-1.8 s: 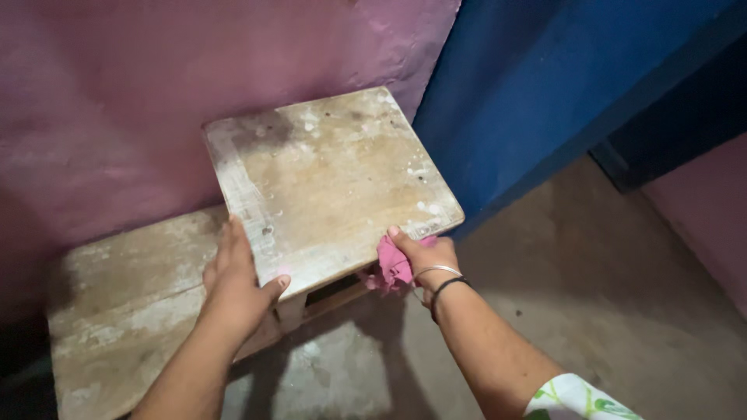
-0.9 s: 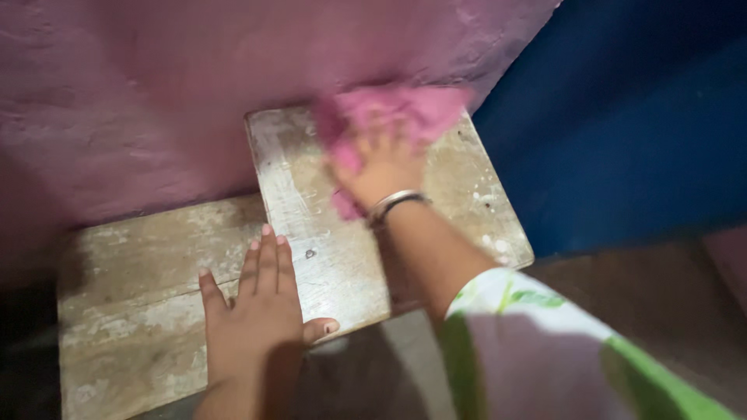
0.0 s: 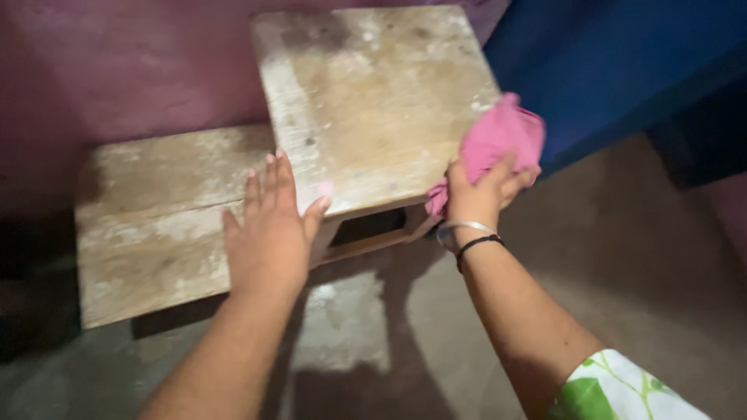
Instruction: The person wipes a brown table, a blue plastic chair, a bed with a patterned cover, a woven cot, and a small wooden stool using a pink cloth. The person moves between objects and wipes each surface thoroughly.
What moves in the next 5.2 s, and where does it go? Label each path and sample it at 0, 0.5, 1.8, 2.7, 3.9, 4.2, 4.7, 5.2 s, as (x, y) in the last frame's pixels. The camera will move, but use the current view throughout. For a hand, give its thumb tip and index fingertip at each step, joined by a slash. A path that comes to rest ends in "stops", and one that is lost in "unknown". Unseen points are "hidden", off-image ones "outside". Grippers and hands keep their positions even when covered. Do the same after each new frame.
pink cloth: (496, 146) (418, 179) (364, 214) outside hidden hidden hidden hidden
left hand: (324, 204)/(273, 159) (199, 215)/(139, 200) (227, 225)/(176, 192) outside unknown
right hand: (455, 153)/(523, 139) (440, 136)/(437, 146) (358, 207)/(363, 217) outside unknown

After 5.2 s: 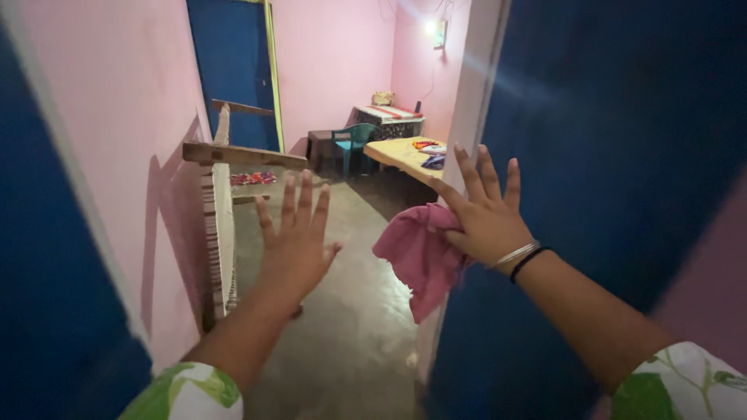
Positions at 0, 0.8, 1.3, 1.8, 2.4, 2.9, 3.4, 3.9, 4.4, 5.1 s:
pink cloth: (423, 254) (424, 109) (480, 81) (494, 35) (413, 8) (399, 8) (398, 26) (399, 41) (371, 16) (341, 38)
left hand: (341, 250)/(323, 191) (349, 141)/(340, 88) (393, 112)/(390, 65) (403, 85)/(406, 48) (357, 46)/(359, 19) (354, 36)/(356, 14) (350, 31)/(350, 12) (351, 31)/(351, 16) (347, 48)/(342, 41) (337, 75)/(336, 75)
right hand: (441, 232)/(431, 181) (429, 121)/(435, 78) (477, 106)/(482, 79) (487, 56)/(485, 50) (410, 27)/(416, 28) (395, 21)/(398, 25) (394, 42)/(395, 42) (402, 54)/(401, 56) (371, 33)/(371, 35) (344, 66)/(340, 60)

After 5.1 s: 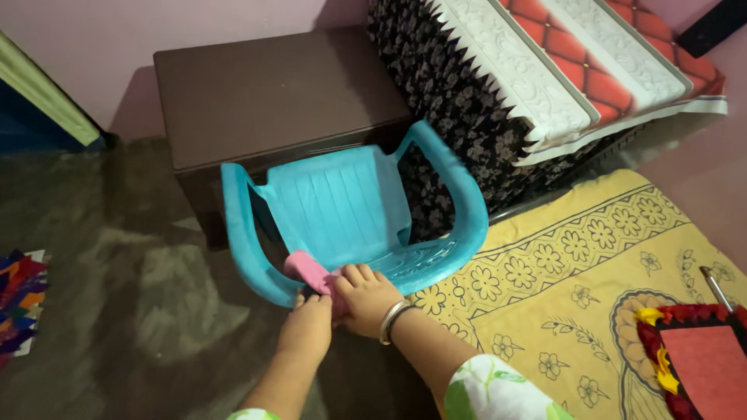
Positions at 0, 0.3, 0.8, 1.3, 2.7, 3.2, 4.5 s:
pink cloth: (315, 278) (348, 292) (488, 251) (589, 324) (589, 324) (589, 324) hidden
left hand: (322, 314)/(323, 295) (314, 310)/(313, 295) (311, 311)/(311, 284) (328, 218)/(327, 161) (115, 77)/outside (130, 82)/outside outside
right hand: (341, 320)/(330, 277) (372, 321)/(358, 290) (511, 276)/(491, 259) (564, 243)/(564, 199) (212, 85)/outside (222, 99)/(252, 19) outside

